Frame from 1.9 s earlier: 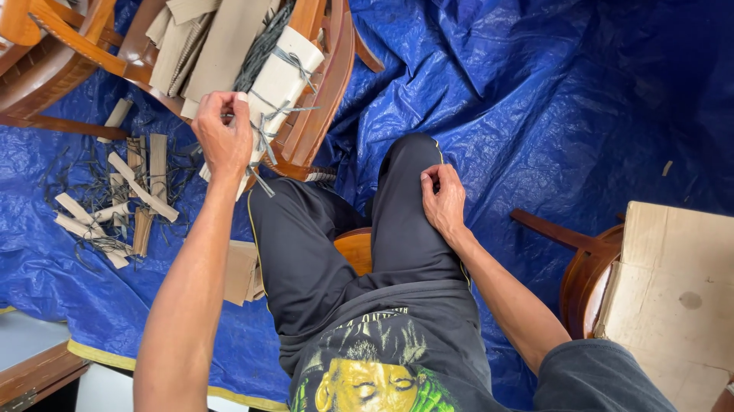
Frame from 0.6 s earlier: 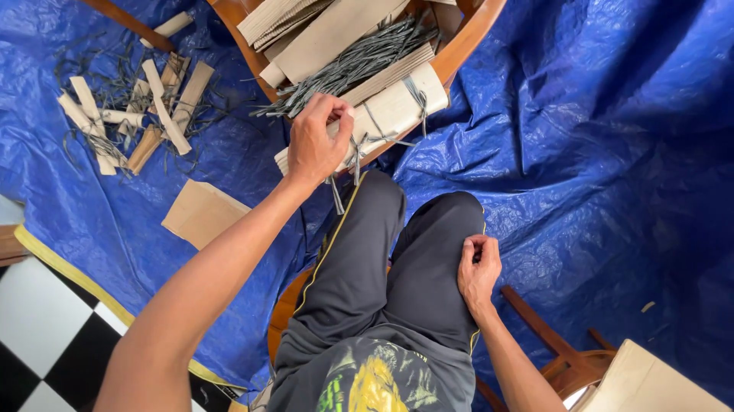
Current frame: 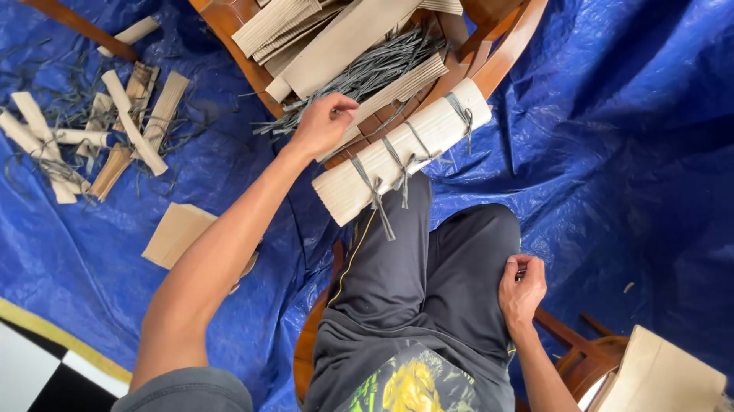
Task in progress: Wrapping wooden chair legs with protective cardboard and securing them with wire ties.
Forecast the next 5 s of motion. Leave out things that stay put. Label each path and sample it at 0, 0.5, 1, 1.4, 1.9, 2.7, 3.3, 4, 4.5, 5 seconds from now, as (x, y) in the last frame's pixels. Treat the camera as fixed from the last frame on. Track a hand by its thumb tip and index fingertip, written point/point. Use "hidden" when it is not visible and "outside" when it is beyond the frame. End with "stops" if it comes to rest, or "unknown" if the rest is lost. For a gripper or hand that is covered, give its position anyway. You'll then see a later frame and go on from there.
wide corrugated cardboard sheet: hidden hidden hidden hidden hidden hidden hidden (303, 49) (450, 66) (506, 88)
left hand: (353, 112)/(358, 107) (359, 104)/(365, 101) (369, 65)/(372, 56) (308, 52)/(297, 32) (317, 64)/(316, 57) (303, 42)/(298, 42) (295, 38)/(301, 41) (281, 37)/(286, 45) (408, 87)/(410, 89) (464, 108)/(460, 86)
right hand: (512, 257)/(514, 260) (523, 285)/(527, 290) (525, 289)/(528, 297) (525, 285)/(528, 292) (528, 286)/(533, 292) (525, 288)/(528, 298) (521, 286)/(525, 294) (528, 284)/(531, 294) (498, 193)/(491, 194) (532, 85)/(517, 97)

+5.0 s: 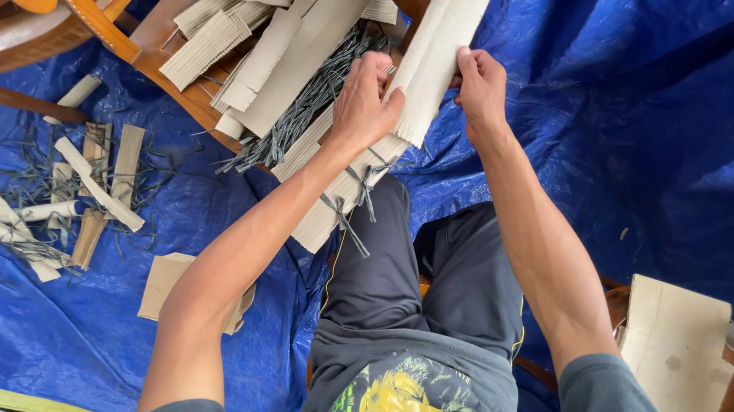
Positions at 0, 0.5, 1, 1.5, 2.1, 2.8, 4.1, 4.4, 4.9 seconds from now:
wide corrugated cardboard sheet: (438, 57) (445, 52) (439, 55) (445, 61) (435, 59) (443, 44) (463, 16) (468, 35) (476, 35)
left hand: (399, 90)/(389, 68) (447, 77)/(419, 22) (441, 72)/(424, 19) (435, 47)/(431, 24) (423, 36)/(422, 14) (439, 75)/(422, 20) (468, 72)/(458, 62) (477, 73)/(462, 62) (474, 65)/(466, 68)
right hand: (464, 48)/(453, 63) (465, 37)/(455, 51) (460, 33)/(448, 49) (482, 31)/(457, 42) (463, 34)/(455, 49) (461, 33)/(455, 41) (362, 14)/(368, 7) (358, 85)/(356, 91) (346, 75)/(347, 80)

